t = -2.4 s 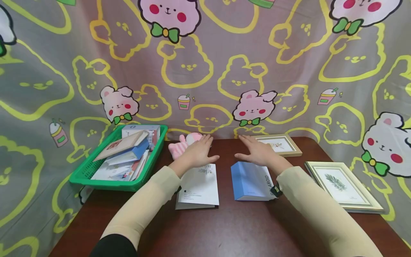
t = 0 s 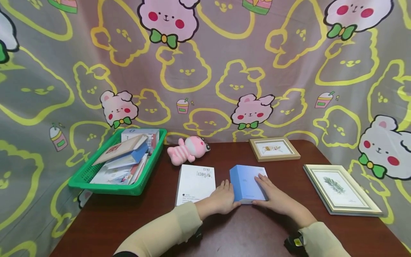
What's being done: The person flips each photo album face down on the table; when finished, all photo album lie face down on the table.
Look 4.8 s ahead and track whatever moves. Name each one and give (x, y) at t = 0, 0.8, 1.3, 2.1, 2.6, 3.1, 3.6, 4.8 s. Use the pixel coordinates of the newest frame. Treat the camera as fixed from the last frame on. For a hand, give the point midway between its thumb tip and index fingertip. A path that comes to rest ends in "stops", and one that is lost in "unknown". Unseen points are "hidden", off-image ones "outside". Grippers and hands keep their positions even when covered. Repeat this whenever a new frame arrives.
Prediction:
blue gradient Polaroid photo album: (250, 183) (248, 181) (248, 178) (251, 176) (253, 174) (256, 174) (256, 175) (259, 179)
left hand: (235, 194) (236, 189) (239, 184) (245, 182) (247, 172) (248, 176) (255, 185) (256, 194)
right hand: (254, 191) (253, 188) (249, 185) (249, 177) (252, 174) (256, 170) (265, 171) (275, 179)

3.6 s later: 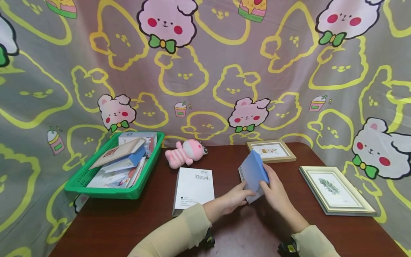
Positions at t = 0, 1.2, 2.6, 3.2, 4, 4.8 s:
blue gradient Polaroid photo album: (254, 176) (256, 181) (257, 183) (256, 183) (257, 183) (260, 184)
left hand: (253, 187) (254, 195) (254, 196) (254, 196) (252, 194) (184, 177)
right hand: (262, 172) (272, 180) (272, 181) (271, 181) (268, 179) (227, 180)

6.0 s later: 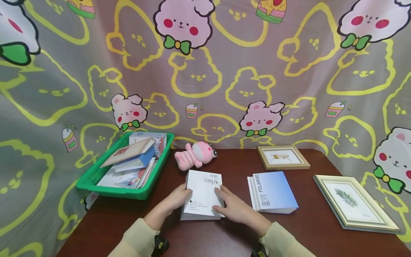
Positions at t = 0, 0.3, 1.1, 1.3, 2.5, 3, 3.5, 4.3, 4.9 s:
white photo album with black lettering: (203, 195) (203, 195) (203, 193) (203, 193) (209, 188) (208, 186) (216, 187) stops
left hand: (192, 188) (192, 189) (191, 183) (187, 178) (197, 177) (200, 182) (205, 185) stops
right hand: (213, 198) (213, 200) (213, 202) (212, 199) (206, 182) (210, 180) (217, 178) (229, 180) (230, 181)

